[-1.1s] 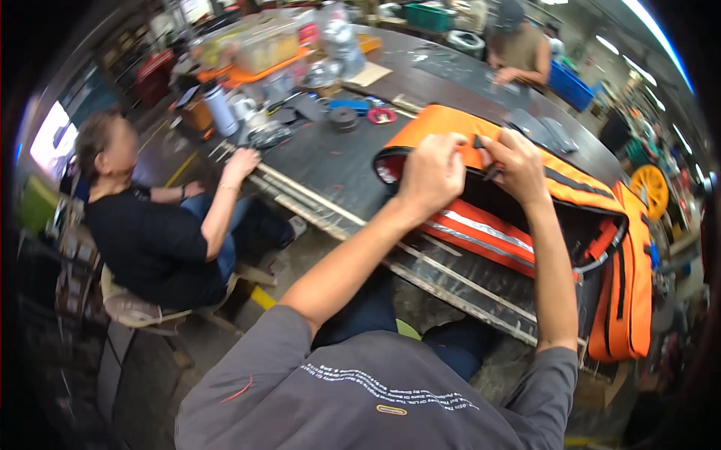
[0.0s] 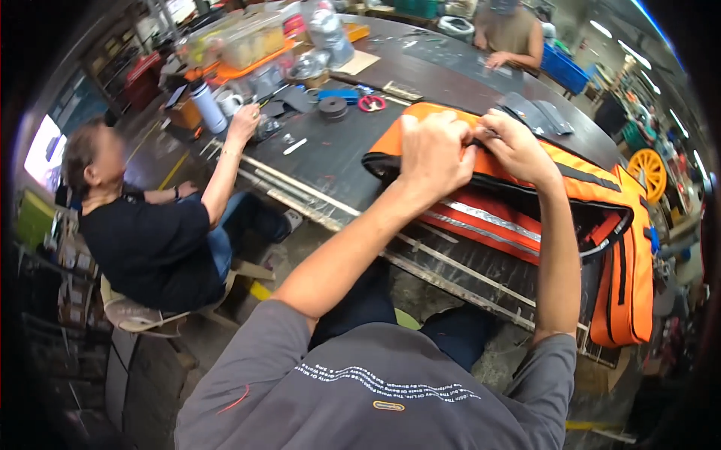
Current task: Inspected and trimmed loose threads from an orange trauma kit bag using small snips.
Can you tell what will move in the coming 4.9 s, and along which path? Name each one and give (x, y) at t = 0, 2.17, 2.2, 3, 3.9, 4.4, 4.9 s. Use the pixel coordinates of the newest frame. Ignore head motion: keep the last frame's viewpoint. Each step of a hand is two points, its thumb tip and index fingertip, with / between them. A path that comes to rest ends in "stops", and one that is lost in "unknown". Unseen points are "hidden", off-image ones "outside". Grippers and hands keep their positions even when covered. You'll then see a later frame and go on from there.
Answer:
orange trauma kit bag with reflective stripe: (501, 186) (490, 187) (491, 186) (484, 177) stops
small black thread snips: (479, 133) (453, 128) (453, 129) (469, 156) (424, 211) (421, 213) hidden
small blue and white tube: (364, 90) (364, 90) (364, 90) (364, 90) (366, 95) (363, 103) (328, 21)
left hand: (471, 147)/(463, 143) (442, 115)/(434, 117) (442, 115)/(435, 117) (298, 143)/(293, 140) (364, 94)/(358, 97) (362, 107)/(355, 103) (325, 27)/(321, 28)
right hand: (477, 133)/(478, 131) (450, 128)/(459, 128) (450, 128)/(459, 128) (459, 148)/(469, 145) (413, 210)/(422, 206) (414, 213)/(421, 204) (415, 221)/(420, 203)

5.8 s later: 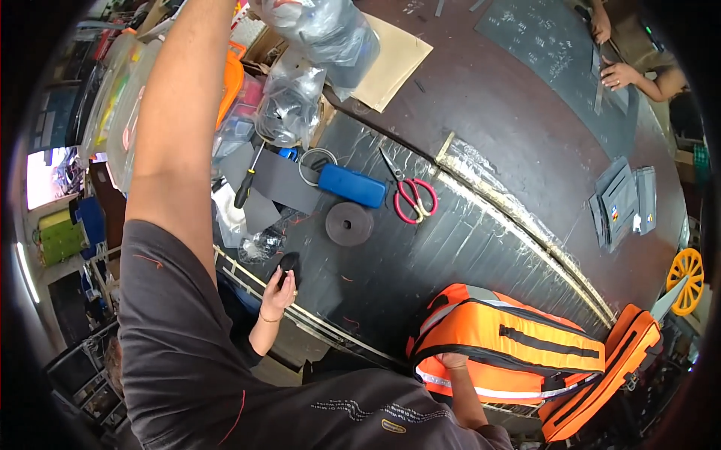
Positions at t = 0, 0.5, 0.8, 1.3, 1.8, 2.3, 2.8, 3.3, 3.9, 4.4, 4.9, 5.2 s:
orange trauma kit bag with reflective stripe: (505, 346) (505, 346) (505, 346) (505, 346) (505, 346) (501, 345) (510, 349) (468, 340) (459, 339) stops
small black thread snips: hidden hidden hidden (444, 333) (443, 331) (477, 381) (487, 398) (525, 409) (514, 407) (507, 411) stops
left hand: outside outside outside (416, 350)/(408, 354) (374, 319)/(368, 314) (366, 316)/(364, 309) (433, 367)/(443, 367) (412, 387)/(416, 382) (444, 388)/(442, 380) (471, 364)/(468, 356) (417, 410)/(415, 407) (472, 376)/(476, 364)
right hand: (434, 345)/(448, 326) (436, 336)/(450, 318) (438, 335)/(450, 318) (438, 330)/(448, 323) (440, 331)/(448, 324) (470, 379)/(479, 377) (483, 396)/(490, 395) (525, 400)/(524, 407) (516, 404)/(514, 408) (510, 406)/(505, 413) stops

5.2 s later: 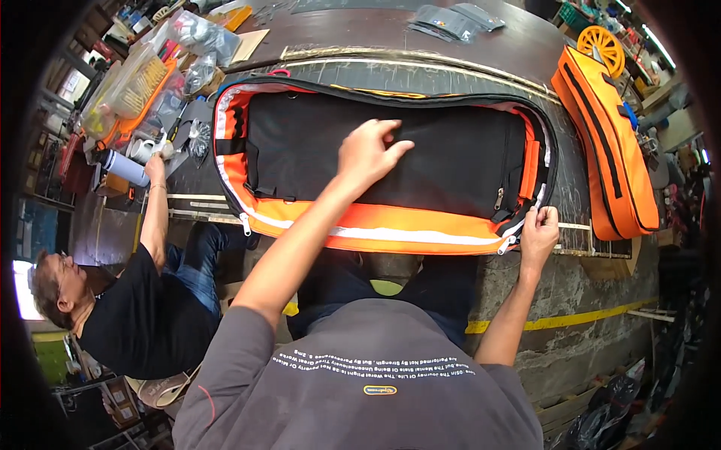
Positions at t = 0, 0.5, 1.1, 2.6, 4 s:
small black thread snips: (541, 217) (560, 233) (559, 168) (553, 175) (529, 220)
left hand: (403, 145)/(392, 130) (315, 156)/(315, 161) (480, 169)/(480, 166) (516, 180)/(514, 176) (511, 208)/(507, 206)
right hand: (535, 206)/(541, 222) (551, 216)/(551, 228) (549, 153)/(542, 160) (548, 173)/(557, 169) (524, 222)/(531, 214)

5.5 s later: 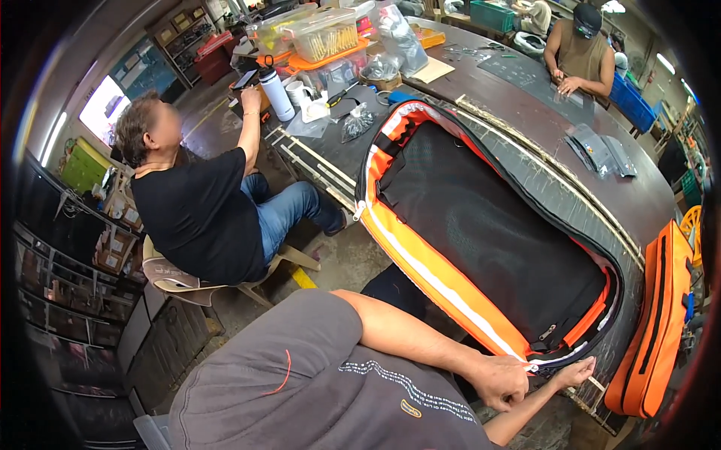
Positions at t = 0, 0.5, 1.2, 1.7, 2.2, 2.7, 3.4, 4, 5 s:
orange trauma kit bag with reflective stripe: (484, 236) (484, 236) (484, 236) (484, 236) (501, 252) (487, 261) (489, 250) stops
small black thread snips: hidden hidden hidden hidden hidden hidden (592, 326) (581, 330) (577, 327)
left hand: (505, 407)/(502, 398) (493, 417)/(491, 405) (557, 355)/(560, 356) (562, 272)/(562, 273) (595, 307)/(600, 290) (570, 318)/(578, 323) (578, 303)/(584, 306) (585, 301)/(588, 301) (588, 301)/(588, 305)
right hand: (591, 357)/(593, 357) (595, 355)/(597, 353) (587, 359)/(591, 354) (582, 356)/(585, 353) (582, 355)/(584, 351) (597, 364)/(599, 358) (591, 321)/(603, 319) (581, 324)/(588, 328) (579, 319)/(585, 322)

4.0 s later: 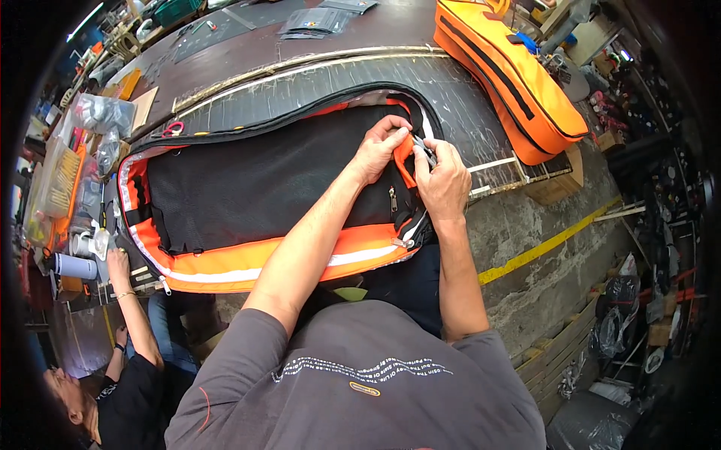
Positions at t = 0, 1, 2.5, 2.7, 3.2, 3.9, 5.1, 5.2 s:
small black thread snips: (425, 151) (420, 152) (430, 129) (431, 132) (467, 194) (464, 190) (381, 91) (385, 88)
left hand: (403, 128)/(408, 124) (406, 125)/(411, 127) (421, 128)/(420, 127) (419, 128)/(419, 127) (429, 160)/(412, 130) (428, 152)/(422, 162) (329, 97)/(323, 96) (331, 95)/(324, 97)
right hand: (418, 148)/(429, 143) (413, 146)/(422, 141) (429, 130)/(436, 123) (431, 132)/(437, 126) (440, 192)/(463, 174) (446, 181)/(466, 182) (370, 97)/(369, 89) (371, 98)/(376, 100)

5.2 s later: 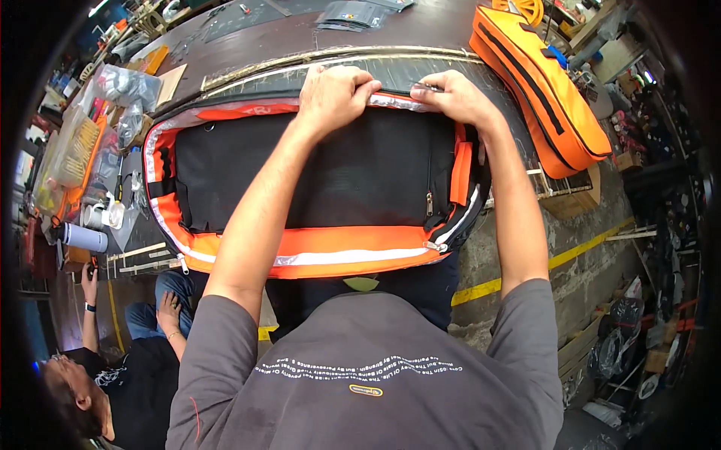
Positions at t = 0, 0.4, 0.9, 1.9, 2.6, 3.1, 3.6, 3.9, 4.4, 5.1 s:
orange trauma kit bag with reflective stripe: (315, 182) (317, 183) (323, 176) (312, 163) (319, 161) (324, 116) (315, 110) (340, 125) (348, 176) (347, 144)
small black thread snips: (428, 88) (421, 85) (433, 79) (435, 50) (506, 223) (504, 198) (440, 168) (465, 182) (480, 223) (542, 176)
left hand: (376, 89)/(368, 89) (399, 112)/(386, 102) (393, 105)/(393, 101) (225, 244)/(230, 241) (275, 250)/(273, 227) (270, 96)/(256, 90) (266, 31)/(255, 33) (323, 114)/(309, 99) (286, 208)/(282, 185) (351, 254)/(356, 234)
right hand: (414, 96)/(418, 98) (408, 91)/(415, 101) (413, 83)/(420, 92) (424, 49)/(433, 50) (505, 208)/(492, 210) (515, 179)/(509, 165) (435, 154)/(426, 145) (491, 164)/(486, 145) (493, 202)/(491, 193) (573, 173)/(538, 148)

